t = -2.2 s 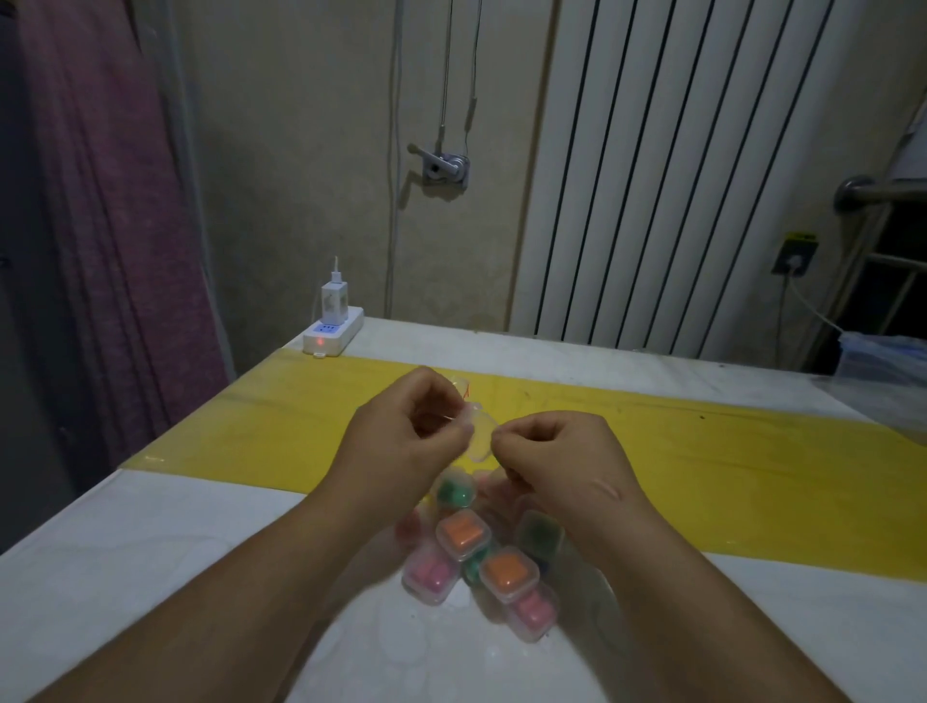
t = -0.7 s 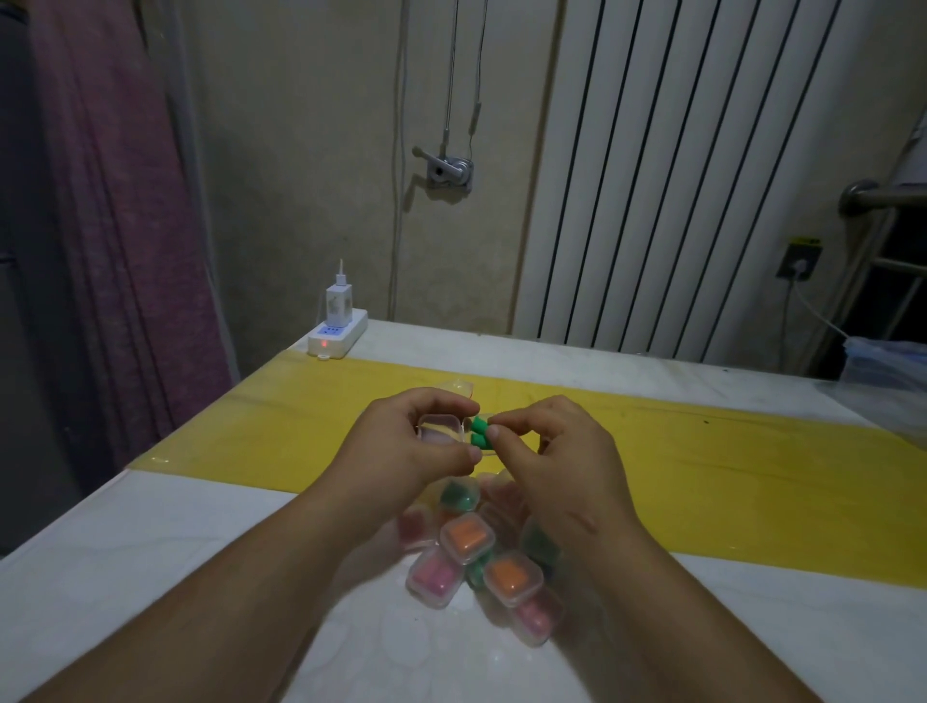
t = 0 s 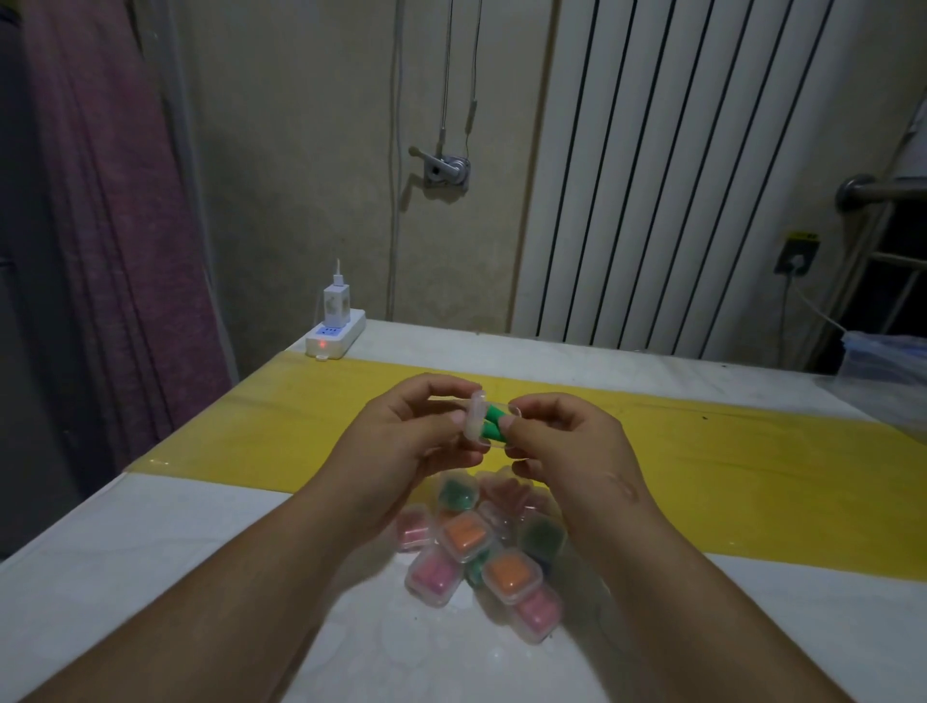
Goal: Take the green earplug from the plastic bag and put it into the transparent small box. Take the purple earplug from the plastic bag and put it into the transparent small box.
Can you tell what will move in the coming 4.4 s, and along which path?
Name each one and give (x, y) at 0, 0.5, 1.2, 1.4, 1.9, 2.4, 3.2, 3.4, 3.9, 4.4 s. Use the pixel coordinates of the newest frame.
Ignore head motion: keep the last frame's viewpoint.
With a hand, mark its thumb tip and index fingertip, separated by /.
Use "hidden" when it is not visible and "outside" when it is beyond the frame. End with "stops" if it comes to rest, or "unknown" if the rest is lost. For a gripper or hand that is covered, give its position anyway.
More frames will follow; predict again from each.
small clear plastic box: (484, 420) (488, 428) (408, 489) (412, 502) stops
pair of green earplugs: (494, 422) (488, 428) (408, 490) (412, 502) stops
clear plastic zip bag: (454, 391) (454, 391) (454, 391) (454, 391) (418, 425) (464, 386) (481, 432) (486, 426) (479, 432) (484, 419)
pair of purple earplugs: hidden hidden hidden hidden (395, 459) (432, 429) (454, 438) (463, 440) (460, 431) (485, 426)
pair of green earplugs: hidden hidden hidden hidden (374, 432) (414, 407) (451, 418) (451, 411) (444, 415) (442, 410)
left hand: (463, 423)/(480, 398) (465, 419)/(469, 402) (395, 469)/(412, 469) (408, 457)/(417, 456) (369, 421)/(348, 438) (413, 402)/(418, 401) (448, 449)/(450, 429) (453, 444)/(454, 431) stops
right hand: (497, 419)/(504, 410) (500, 410)/(498, 412) (510, 411)/(502, 425) (517, 427)/(508, 427) (518, 429)/(494, 423) (549, 402)/(522, 385) (465, 452)/(453, 438) (475, 459)/(463, 453) (455, 455)/(451, 439) (459, 439)/(475, 438)

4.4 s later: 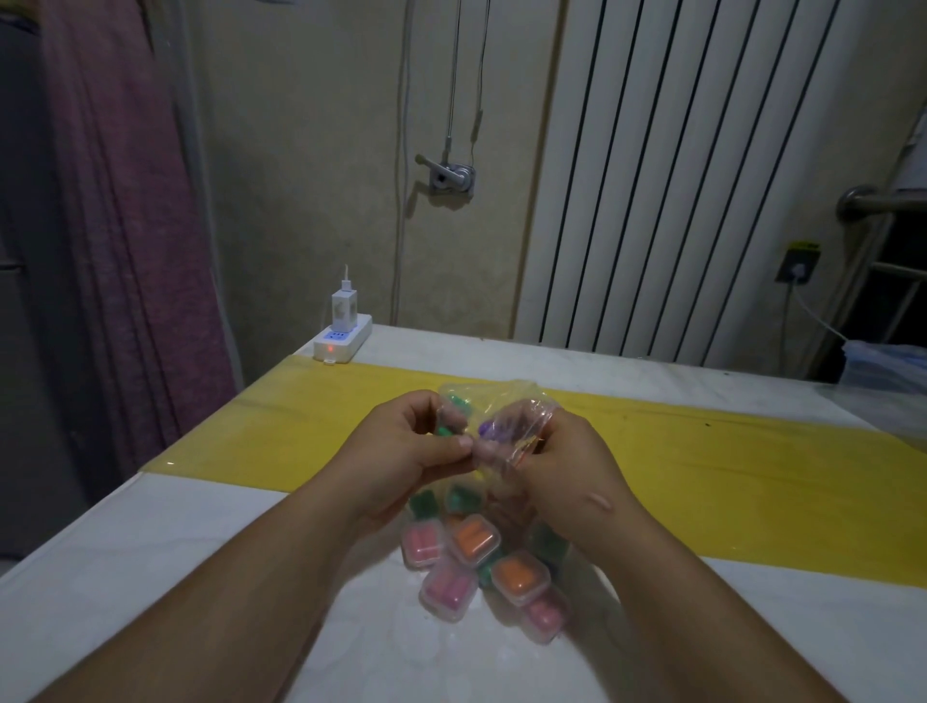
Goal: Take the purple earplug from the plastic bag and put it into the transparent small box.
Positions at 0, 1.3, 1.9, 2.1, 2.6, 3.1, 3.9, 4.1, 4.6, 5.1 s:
clear plastic zip bag: (497, 423) (450, 414) (463, 424) (463, 424) (463, 424) (463, 424) hidden hidden hidden hidden
pair of purple earplugs: (494, 431) (540, 423) (576, 428) (581, 421) (628, 402) (619, 400) (513, 446) (513, 447) hidden hidden
small clear plastic box: hidden (574, 506) (574, 506) (574, 506) (574, 506) (552, 453) (485, 419) (492, 419) (485, 420) (486, 440)
pair of green earplugs: (452, 415) (409, 393) (409, 431) (409, 431) (409, 431) (409, 431) hidden hidden hidden hidden
left hand: (466, 447)/(462, 429) (406, 432)/(393, 405) (409, 413)/(394, 391) (462, 422)/(461, 409) (565, 466)/(567, 440) (567, 479)/(589, 421) (490, 446)/(485, 405) (487, 444)/(488, 404) (494, 441)/(484, 409) (493, 448)/(509, 391)
right hand: (468, 443)/(485, 442) (543, 418)/(534, 407) (574, 424)/(566, 417) (581, 414)/(576, 412) (627, 394)/(619, 393) (621, 387)/(613, 382) (516, 430)/(497, 432) (519, 429)/(498, 435) (497, 424)/(488, 435) (500, 439)/(490, 448)

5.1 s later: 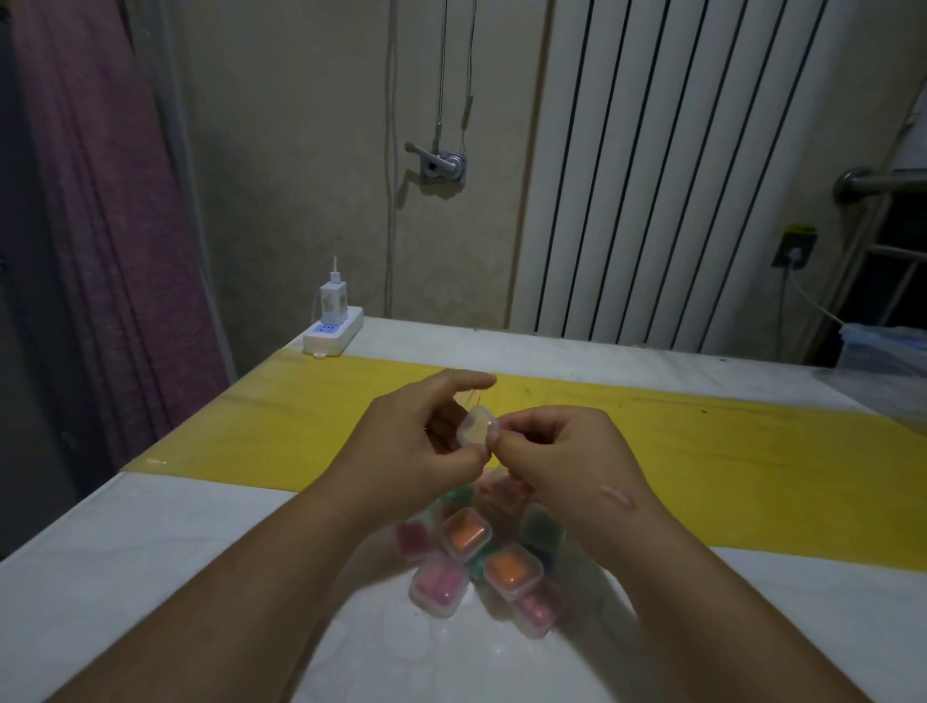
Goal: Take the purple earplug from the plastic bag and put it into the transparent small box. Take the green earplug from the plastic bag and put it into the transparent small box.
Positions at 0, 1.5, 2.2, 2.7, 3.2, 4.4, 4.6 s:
pair of purple earplugs: hidden hidden (488, 420) (495, 425) (502, 413) (561, 444) (572, 477)
small clear plastic box: (477, 431) (479, 426) (463, 420) (470, 422) (499, 411) (561, 444) (572, 474)
left hand: (484, 439)/(499, 380) (495, 454)/(496, 401) (486, 450)/(487, 398) (486, 455)/(489, 400) (468, 408)/(496, 389) (431, 417)/(457, 393) (422, 416)/(449, 394)
right hand: (490, 429)/(480, 439) (527, 418)/(518, 411) (499, 416)/(494, 414) (503, 412)/(518, 401) (509, 406)/(515, 394) (548, 432)/(566, 434) (560, 467)/(578, 468)

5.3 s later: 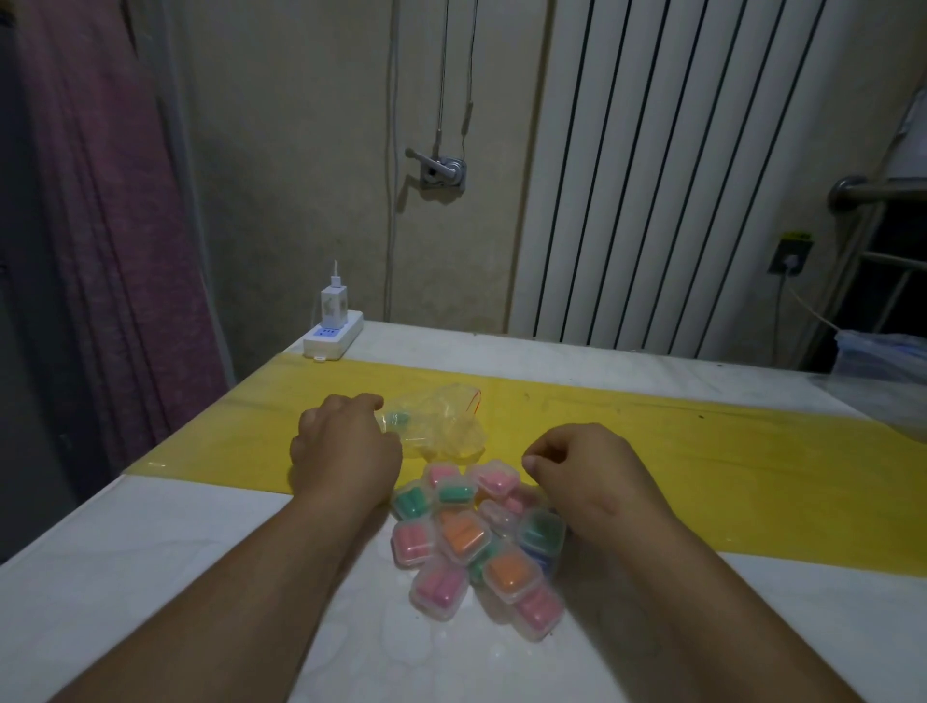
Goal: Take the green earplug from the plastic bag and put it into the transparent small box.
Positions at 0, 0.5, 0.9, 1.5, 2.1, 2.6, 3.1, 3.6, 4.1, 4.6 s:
clear plastic zip bag: (435, 422) (450, 425) (453, 416) (500, 400) (502, 413) (510, 406) (507, 396) (498, 398) stops
pair of green earplugs: (395, 420) (412, 440) (414, 424) (452, 386) (461, 398) (473, 399) (468, 381) (458, 389) stops
left hand: (384, 425)/(374, 391) (392, 413)/(382, 435) (413, 421)/(404, 426) (440, 417)/(451, 393) (461, 418)/(445, 414) (450, 418)/(460, 419) (462, 413)/(457, 386) (446, 404)/(456, 389) (453, 399)/(438, 405) (448, 397)/(431, 404)
right hand: (527, 454)/(521, 467) (528, 434)/(514, 426) (495, 457)/(479, 452) (530, 418)/(530, 404) (501, 420)/(495, 412) (502, 425)/(502, 354) (496, 401)/(484, 353) (485, 424)/(480, 359) (477, 440)/(456, 391) (491, 451)/(470, 414)

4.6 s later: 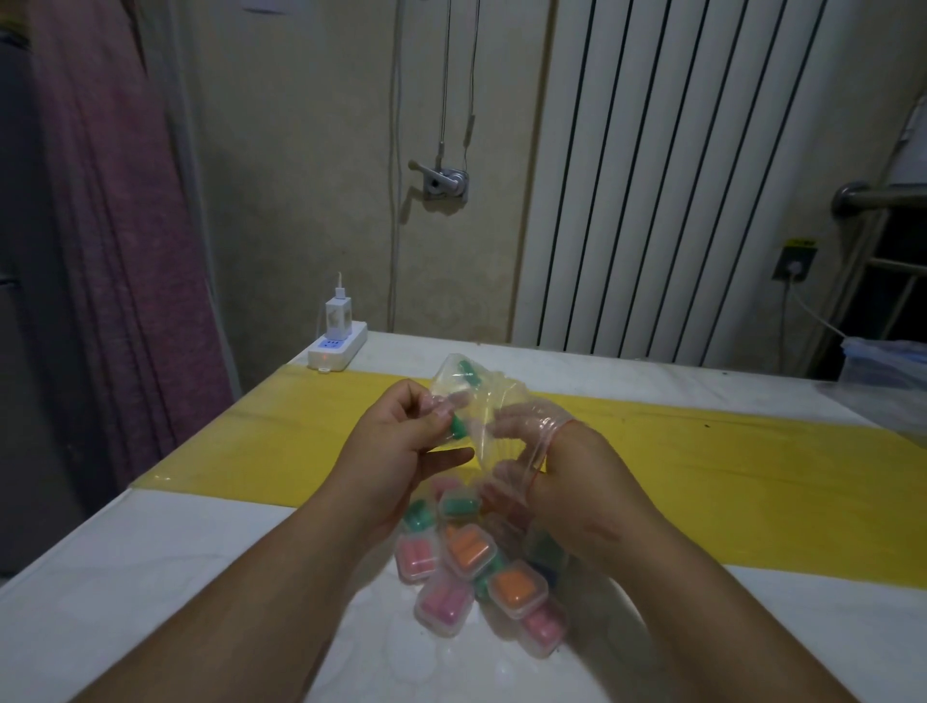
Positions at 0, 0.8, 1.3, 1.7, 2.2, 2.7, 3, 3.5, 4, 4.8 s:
clear plastic zip bag: (498, 419) (503, 438) (512, 439) (514, 441) (519, 434) (512, 444) (518, 430) (514, 437) (519, 424) (516, 423)
pair of green earplugs: (463, 404) (462, 425) (469, 445) (479, 451) (480, 450) (480, 454) (479, 456) (466, 452) (490, 433) (483, 438)
left hand: (452, 409)/(435, 417) (451, 424)/(465, 389) (455, 419)/(463, 411) (465, 417)/(472, 416) (466, 413)/(474, 418) (461, 414)/(471, 419) (488, 438)/(484, 428) (462, 435)/(485, 432) (458, 440)/(472, 428) (462, 433)/(481, 405)
right hand: (496, 463)/(475, 427) (479, 444)/(452, 413) (492, 432)/(469, 441) (483, 431)/(476, 421) (514, 427)/(482, 451) (487, 436)/(475, 439) (492, 423)/(478, 415) (479, 445)/(471, 416) (509, 428)/(517, 422) (498, 433)/(479, 413)

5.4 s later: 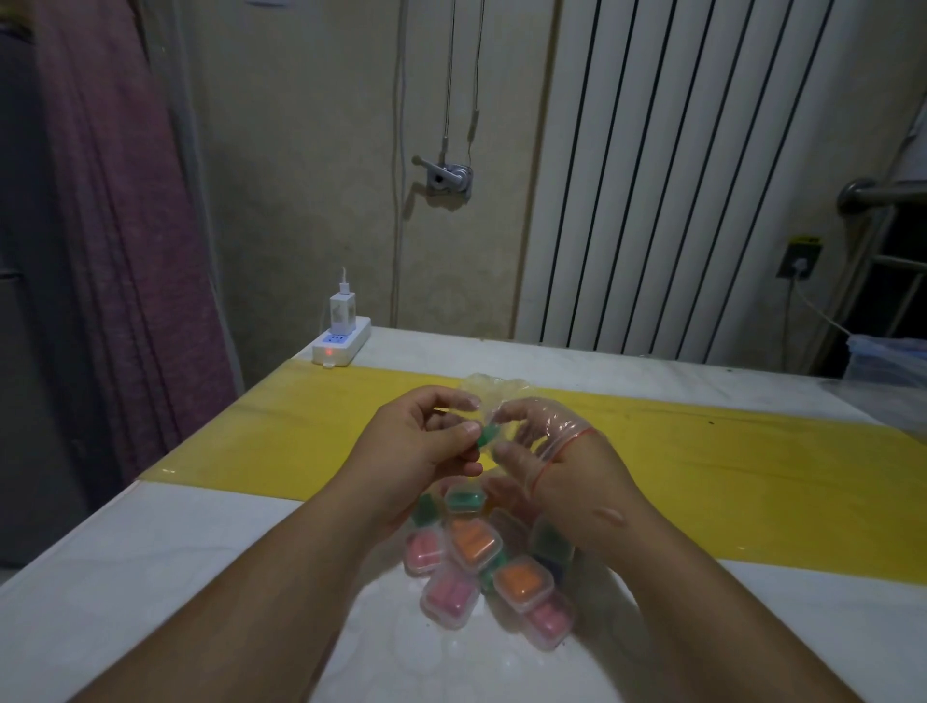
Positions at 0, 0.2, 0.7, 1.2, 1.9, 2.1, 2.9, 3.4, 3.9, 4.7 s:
clear plastic zip bag: (521, 422) (518, 425) (520, 419) (527, 414) (519, 414) (517, 419) (487, 415) (457, 422) (471, 406) (471, 406)
pair of green earplugs: (488, 435) (485, 441) (497, 445) (504, 439) (494, 430) (493, 435) (510, 434) (545, 422) (519, 422) (511, 434)
left hand: (476, 432)/(479, 412) (471, 422)/(471, 421) (460, 428)/(459, 414) (483, 438)/(471, 424) (467, 421)/(464, 406) (477, 437)/(470, 411) (439, 410)/(447, 400) (398, 443)/(413, 406) (495, 430)/(498, 415) (483, 426)/(479, 422)
right hand: (489, 439)/(483, 426) (481, 446)/(492, 444) (498, 440)/(492, 424) (513, 427)/(500, 421) (500, 434)/(504, 431) (500, 441)/(499, 416) (502, 443)/(509, 423) (528, 424)/(533, 397) (520, 432)/(525, 419) (518, 436)/(514, 425)

